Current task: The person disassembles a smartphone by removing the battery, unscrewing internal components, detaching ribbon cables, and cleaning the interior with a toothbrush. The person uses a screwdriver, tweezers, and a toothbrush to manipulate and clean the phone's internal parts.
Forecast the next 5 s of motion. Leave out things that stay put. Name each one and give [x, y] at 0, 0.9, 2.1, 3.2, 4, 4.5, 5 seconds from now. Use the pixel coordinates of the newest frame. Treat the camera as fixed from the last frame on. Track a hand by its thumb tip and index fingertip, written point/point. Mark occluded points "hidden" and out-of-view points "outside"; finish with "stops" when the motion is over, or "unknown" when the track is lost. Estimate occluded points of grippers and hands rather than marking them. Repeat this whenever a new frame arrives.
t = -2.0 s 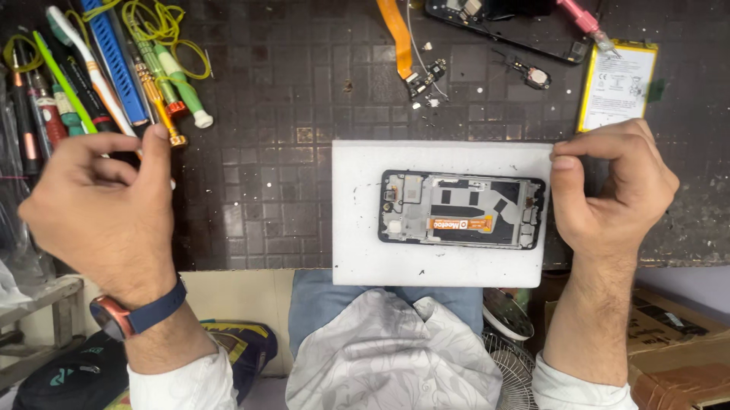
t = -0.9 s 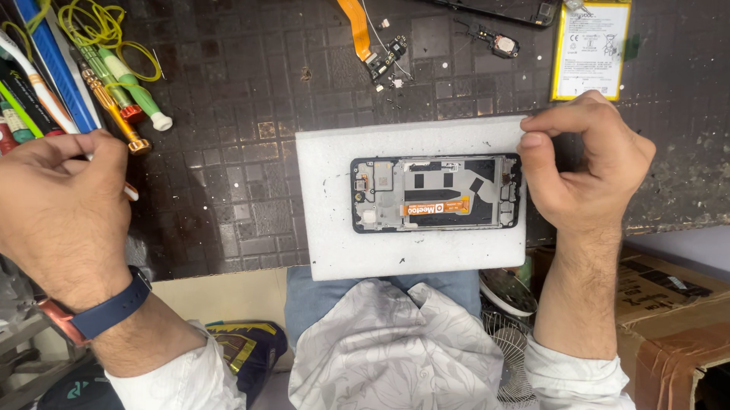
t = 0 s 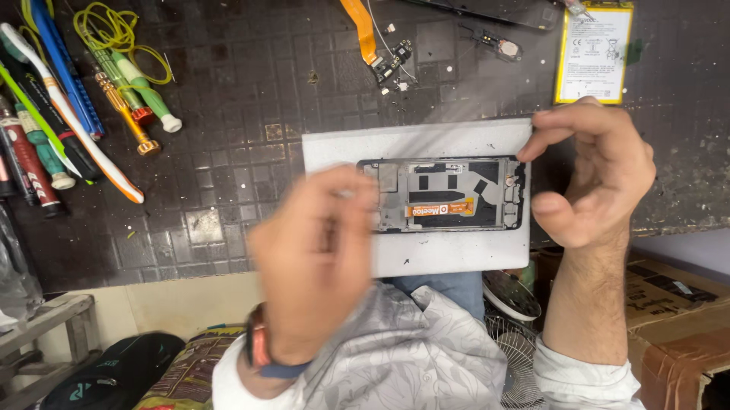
metal tweezers: [439, 131] [629, 131] [609, 224] [615, 132] [584, 113] [579, 115] [552, 135]
left hand: [360, 193]/[357, 186] [497, 143]/[488, 126] [492, 150]/[482, 138] [488, 146]/[477, 132] [492, 166]/[477, 150] stops
right hand: [538, 190]/[552, 118] [614, 124]/[628, 116] [589, 208]/[614, 209] [584, 143]/[594, 133] [563, 115]/[554, 121] [562, 115]/[554, 125] [549, 131]/[536, 140]

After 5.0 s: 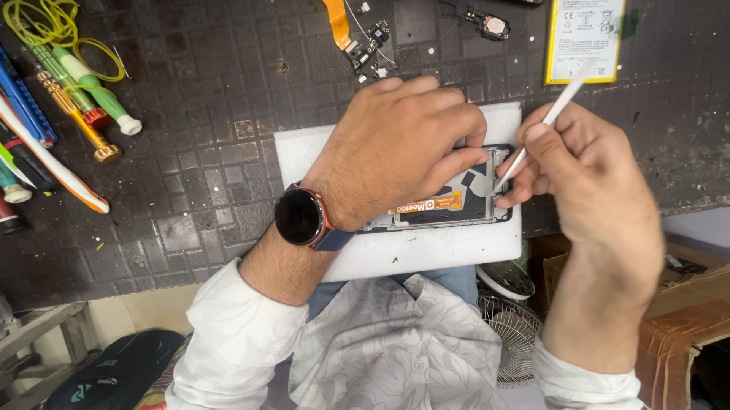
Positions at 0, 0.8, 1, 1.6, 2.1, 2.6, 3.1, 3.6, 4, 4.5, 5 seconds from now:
smartphone mid-frame with orange ribbon cable: [438, 198] [438, 198] [428, 202] [504, 193] [476, 274] [429, 278] [431, 267] [435, 250] stops
metal tweezers: [545, 123] [494, 156] [494, 157] [610, 214] [548, 258] [504, 264] [540, 256] [579, 257] [589, 275] [554, 263] [562, 277]
small rectangular earpiece speaker: hidden hidden hidden hidden hidden hidden [420, 115] [426, 99] stops
left hand: [480, 163]/[460, 144] [450, 73]/[453, 80] [389, 35]/[420, 62] [348, 79]/[371, 11] [494, 370]/[455, 205] [401, 243]/[474, 192] [350, 218]/[489, 179] [357, 202]/[488, 164] [355, 206]/[489, 164] [354, 203]/[488, 165] [356, 199]/[491, 165]
right hand: [542, 118]/[529, 128] [477, 245]/[493, 140] [474, 242]/[499, 145] [481, 275]/[556, 206] [460, 317]/[506, 241] [492, 295]/[489, 242] [516, 276]/[544, 227] [551, 272]/[552, 243] [547, 275]/[569, 253] [520, 280]/[533, 249] [526, 288]/[532, 267]

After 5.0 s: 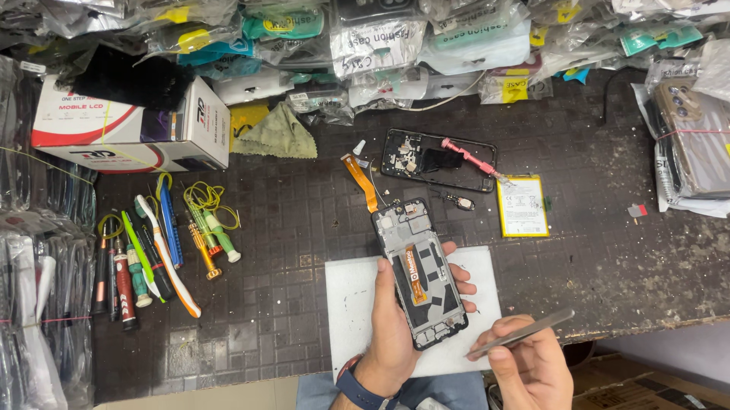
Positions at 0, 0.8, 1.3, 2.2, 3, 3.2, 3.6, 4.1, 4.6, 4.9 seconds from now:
smartphone mid-frame with orange ribbon cable: [420, 274] [421, 268] [418, 261] [417, 254] [413, 253] stops
metal tweezers: [520, 334] [549, 346] [536, 345] [532, 346] [518, 338] [517, 339] [515, 343] [510, 347] [501, 349] [500, 348]
small rectangular earpiece speaker: [412, 208] [407, 205] [408, 198] [409, 193] [403, 194] [402, 195] stops
left hand: [378, 256]/[450, 244] [376, 251]/[450, 241] [374, 242]/[452, 242] [373, 237]/[453, 237] stops
right hand: [497, 343]/[500, 329] [513, 340]/[526, 332] [502, 331]/[518, 327] [493, 324]/[514, 323] [489, 327]/[504, 322] [488, 329]/[504, 326] [485, 333]/[503, 328] [478, 334]/[500, 332] [469, 333]/[491, 332] [472, 334]/[489, 331]

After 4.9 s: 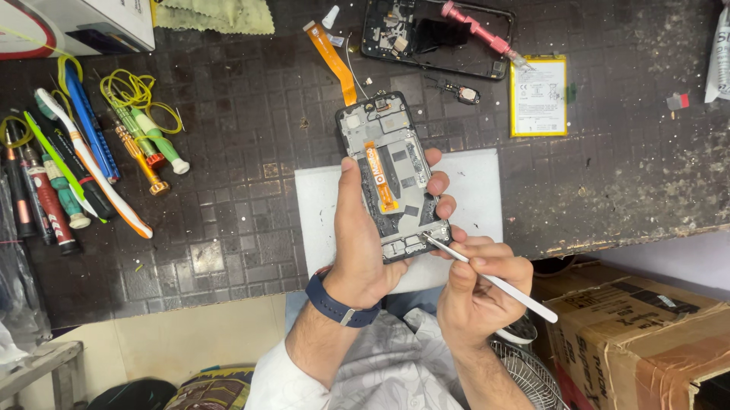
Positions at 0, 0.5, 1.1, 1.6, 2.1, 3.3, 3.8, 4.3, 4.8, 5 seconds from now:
smartphone mid-frame with orange ribbon cable: [392, 178] [395, 175] [396, 176] [395, 175] [396, 177] [398, 178] [399, 180] [403, 182] [410, 194] [413, 194]
metal tweezers: [490, 278] [491, 278] [496, 273] [504, 266] [568, 240] [531, 31] [531, 32] [545, 22] [542, 14] [580, 1]
small round vibration motor: [424, 235] [429, 235] [431, 239] [438, 243] [491, 213] [439, 53] [437, 63] [446, 54] [442, 66] hidden
small rectangular earpiece speaker: [381, 104] [381, 102] [383, 102] [382, 101] [382, 101] [385, 99] [386, 101] [391, 102] [405, 112] [409, 110]
left hand: [343, 155]/[435, 153] [343, 153]/[437, 151] [345, 154]/[438, 151] [344, 153]/[437, 150] [345, 155]/[438, 152] [351, 156]/[440, 155] [351, 156]/[441, 156] [352, 160]/[445, 158] [363, 168]/[458, 156] [364, 173]/[458, 166]
right hand: [462, 264]/[480, 260] [460, 261]/[485, 263] [467, 261]/[490, 268] [481, 261]/[502, 268] [545, 224]/[569, 241] [495, 26]/[512, 29] [476, 50]/[508, 34] [489, 34]/[521, 22] [515, 19]/[498, 21] [553, 4]/[523, 8]

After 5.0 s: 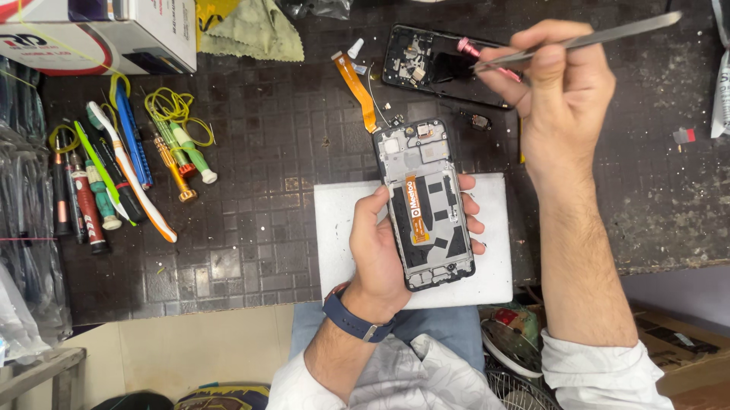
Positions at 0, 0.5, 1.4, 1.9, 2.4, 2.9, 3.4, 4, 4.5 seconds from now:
smartphone mid-frame with orange ribbon cable: [424, 205] [428, 219] [439, 255] stops
metal tweezers: [576, 42] [564, 47] [552, 235] [547, 248] [540, 255] [539, 254] [532, 258] [556, 222] [571, 179]
small rectangular earpiece speaker: [424, 130] [434, 153] [451, 198] [450, 199] [450, 198] [451, 199] [448, 197] [451, 204] [454, 202]
left hand: [381, 184]/[467, 182] [378, 180]/[469, 184] [395, 185]/[469, 176] [398, 186]/[469, 180] [399, 190]/[464, 179] [401, 192]/[465, 180] [398, 189]/[466, 179] [401, 190]/[471, 186] [404, 192]/[459, 189]
right hand: [552, 44]/[527, 46] [557, 43]/[554, 46] [505, 207]/[541, 212] [495, 213]/[531, 220] [484, 213]/[521, 223] [483, 213]/[520, 222] [483, 215]/[521, 222] [514, 214]/[531, 211] [515, 190]/[507, 191]

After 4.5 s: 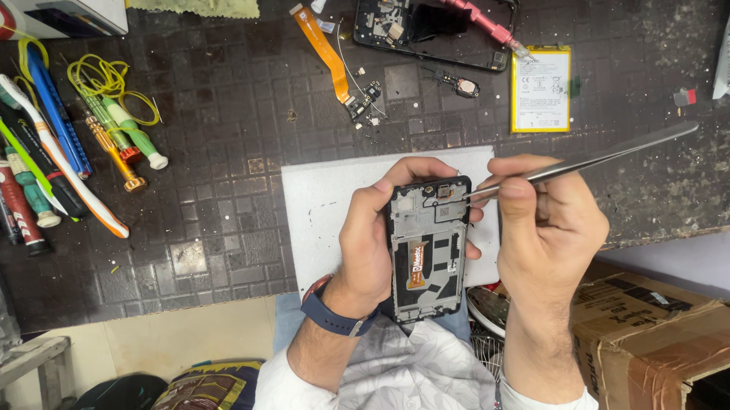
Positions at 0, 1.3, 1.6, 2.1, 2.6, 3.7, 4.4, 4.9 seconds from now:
metal tweezers: [579, 163] [525, 107] [519, 107] [533, 133] [590, 164] [468, 206] [395, 295] [400, 296]
left hand: [387, 181]/[450, 175] [393, 187]/[449, 184] [391, 183]/[447, 182] [387, 178]/[448, 177] [385, 179]/[446, 176] [374, 177]/[433, 169] stops
right hand: [514, 177]/[505, 175] [478, 153]/[474, 157] [477, 153]/[471, 155] [492, 159]/[480, 159] [534, 174]/[522, 176] [442, 202]/[455, 195] [405, 268]/[405, 245] [417, 292]/[423, 273]

